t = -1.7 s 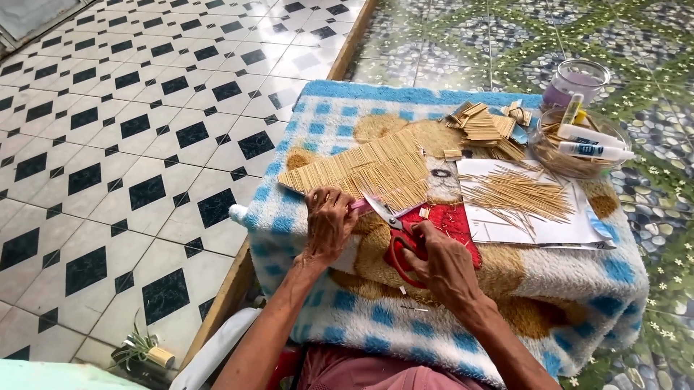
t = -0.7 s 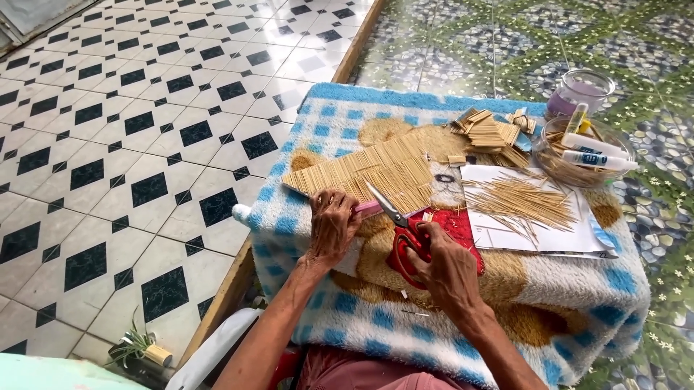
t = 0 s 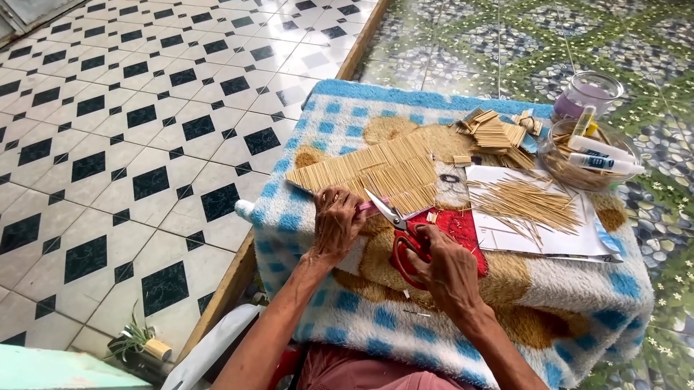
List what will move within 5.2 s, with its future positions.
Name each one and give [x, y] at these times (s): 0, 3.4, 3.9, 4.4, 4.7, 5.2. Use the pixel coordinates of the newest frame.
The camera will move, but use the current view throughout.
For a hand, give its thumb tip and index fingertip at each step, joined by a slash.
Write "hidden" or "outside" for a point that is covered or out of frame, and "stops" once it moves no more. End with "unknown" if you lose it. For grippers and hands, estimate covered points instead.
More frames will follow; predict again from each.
red-handled scissors: [401, 229] hidden hidden [426, 221] [407, 222] [400, 221]
pink rectangular block: [363, 207] [386, 216] [388, 211] [380, 219] [372, 205] [363, 203]
left hand: [364, 212]/[361, 206] [381, 214]/[377, 210] [381, 211]/[378, 207] [379, 215]/[371, 212] [362, 206]/[358, 202] [359, 204]/[356, 199]

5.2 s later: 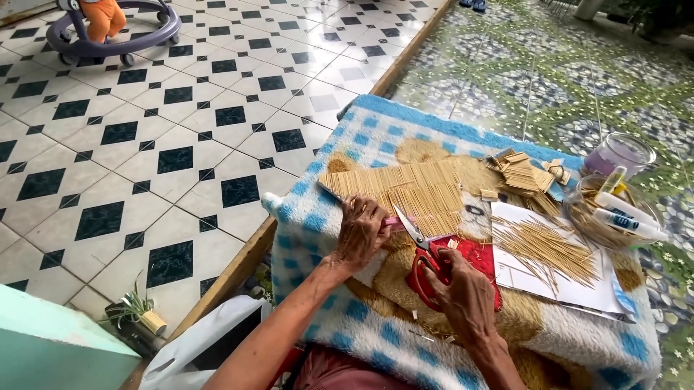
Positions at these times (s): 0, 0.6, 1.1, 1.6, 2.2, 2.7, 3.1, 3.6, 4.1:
red-handled scissors: [423, 246] [425, 252] [433, 245] [435, 245] [451, 249] [465, 256] [506, 253] [617, 277] [580, 239]
pink rectangular block: [391, 222] [394, 223] [397, 225] [397, 224] [399, 225] [404, 229] [396, 205] [483, 237] [532, 267]
left hand: [387, 223]/[385, 217] [391, 227]/[386, 218] [392, 227]/[386, 220] [388, 226]/[384, 221] [390, 228]/[385, 222] [393, 235]/[389, 230] [391, 213]/[380, 212] [474, 243]/[463, 237] [517, 267]/[506, 267]
right hand: [431, 273]/[444, 252] [428, 275]/[440, 256] [432, 272]/[448, 252] [436, 275]/[450, 256] [450, 281]/[464, 260] [450, 287]/[467, 268] [483, 283]/[494, 268] [574, 308]/[592, 289] [543, 297]/[545, 273]

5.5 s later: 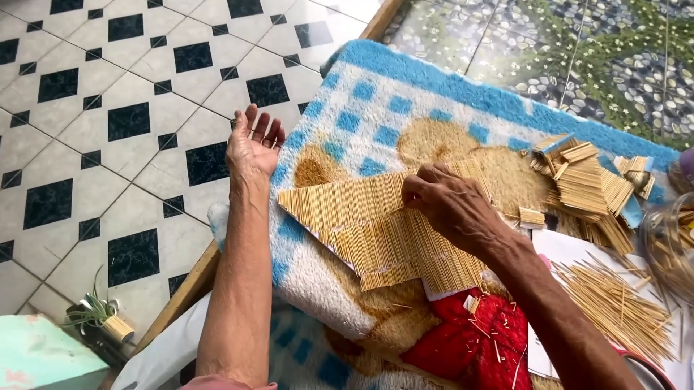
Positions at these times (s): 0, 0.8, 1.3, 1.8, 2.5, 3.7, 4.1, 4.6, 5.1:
left hand: [236, 109]/[251, 107] [241, 101]/[255, 101] [245, 102]/[256, 101] [250, 104]/[259, 101] [255, 105]/[262, 101] stops
right hand: [410, 202]/[412, 198] [418, 202]/[424, 198] [426, 227]/[421, 227] [426, 253]/[421, 240] [415, 256]/[412, 246] [415, 250]/[415, 240] [413, 257]/[419, 251] [410, 259]/[421, 260] [419, 258]/[429, 267]

